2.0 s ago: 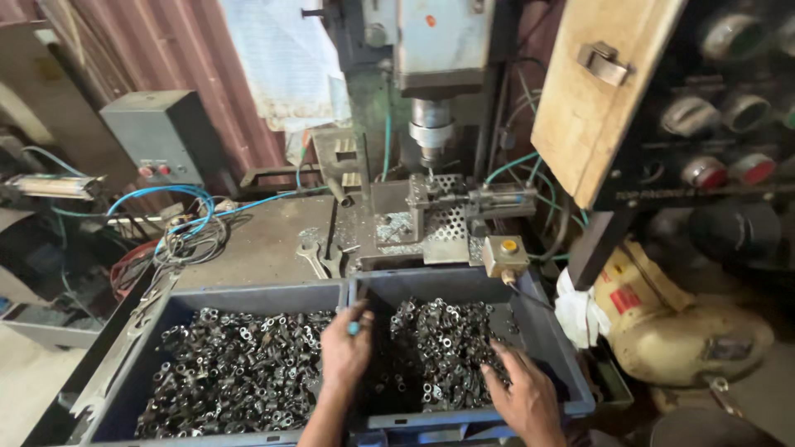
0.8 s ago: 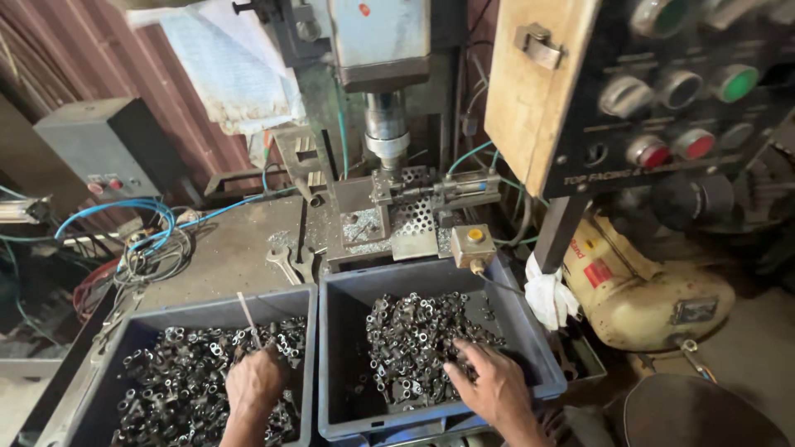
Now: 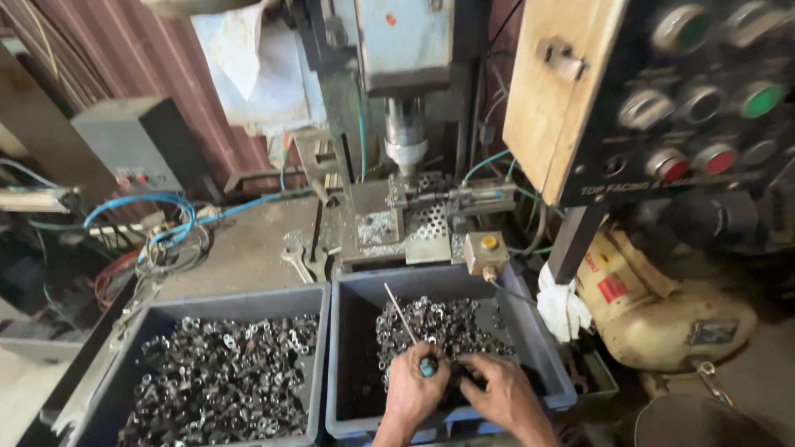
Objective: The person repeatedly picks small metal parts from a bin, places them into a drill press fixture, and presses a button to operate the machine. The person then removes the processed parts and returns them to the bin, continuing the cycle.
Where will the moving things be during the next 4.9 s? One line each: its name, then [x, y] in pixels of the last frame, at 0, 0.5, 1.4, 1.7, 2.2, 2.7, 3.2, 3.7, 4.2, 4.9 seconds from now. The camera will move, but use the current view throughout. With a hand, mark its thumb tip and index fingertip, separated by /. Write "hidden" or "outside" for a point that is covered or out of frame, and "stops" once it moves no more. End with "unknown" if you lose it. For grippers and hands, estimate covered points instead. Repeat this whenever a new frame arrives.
blue-handled screwdriver: [412, 335] [415, 336] [381, 230] [403, 209] [376, 225] [371, 321] [380, 325] [381, 323] [381, 321] [380, 317]
small dark metal part with ring end: hidden [449, 368] [516, 327] [511, 330] [513, 326] [486, 294] [427, 217] [428, 212] [422, 204] [413, 191]
small dark metal part with ring end: [411, 195] [411, 195] [411, 195] [405, 225] [395, 271] [387, 312] stops
left hand: [443, 360]/[439, 359] [441, 367]/[436, 335] [388, 230]/[386, 222] [392, 215]/[390, 217] [387, 232]/[383, 227] [370, 322]/[369, 306] [376, 328]/[377, 314] [377, 329]/[379, 316] [378, 326]/[380, 314] [375, 325]/[375, 309]
right hand: [460, 382]/[462, 355] [463, 388]/[464, 369] [511, 345]/[512, 338] [511, 350]/[509, 343] [516, 343]/[513, 337] [502, 309]/[498, 300] [439, 216]/[442, 216] [445, 214]/[447, 214] [432, 211]/[434, 205] [482, 255]/[488, 237]

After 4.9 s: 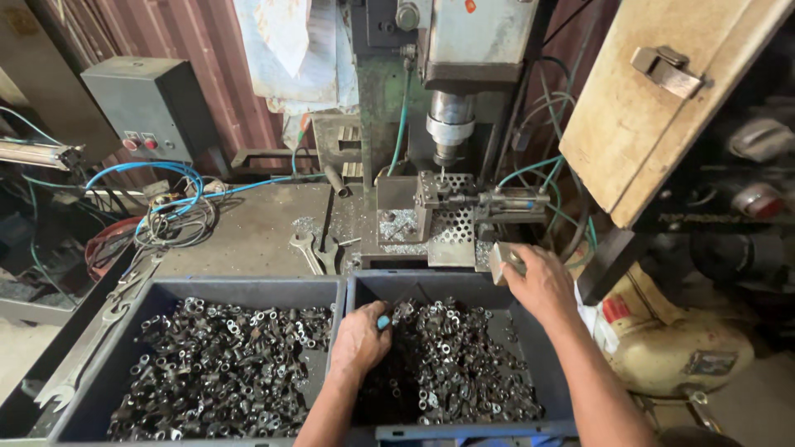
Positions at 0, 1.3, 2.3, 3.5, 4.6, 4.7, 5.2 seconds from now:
blue-handled screwdriver: [390, 315] [389, 310] [295, 324] [435, 364] [423, 214] [408, 206] [385, 321]
small dark metal part with ring end: [446, 192] [446, 192] [446, 192] [446, 192] hidden hidden [403, 314]
small dark metal part with ring end: hidden hidden hidden [476, 363] [461, 368] [458, 370] [475, 349]
left hand: [385, 324]/[386, 307] [389, 316]/[386, 301] [306, 369]/[301, 369] [440, 381]/[445, 354] [412, 219]/[409, 219] [411, 221]/[409, 217] [380, 328]/[385, 314]
right hand: [504, 264]/[511, 246] [472, 378]/[476, 359] [470, 390]/[479, 366] [471, 369]/[468, 350] [469, 383]/[469, 373] [469, 381]/[468, 374] [489, 349]/[478, 348]

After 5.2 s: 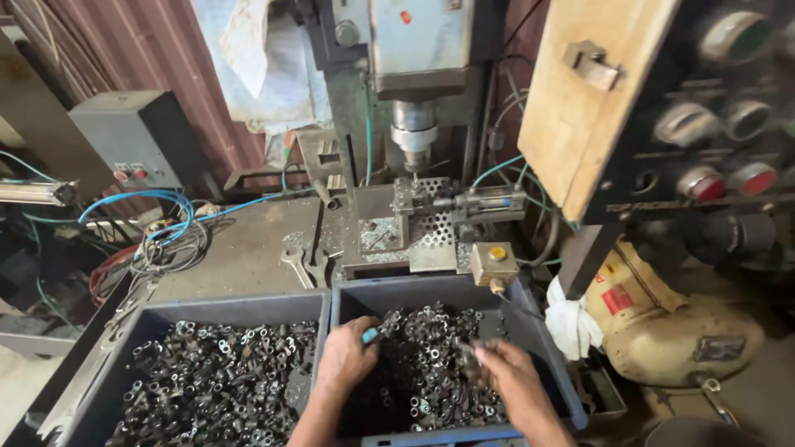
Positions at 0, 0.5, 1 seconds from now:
small dark metal part with ring end: [468, 351] [442, 228] [446, 220]
right hand: [482, 351]/[471, 350] [448, 224]/[452, 222] [454, 215]/[454, 214]

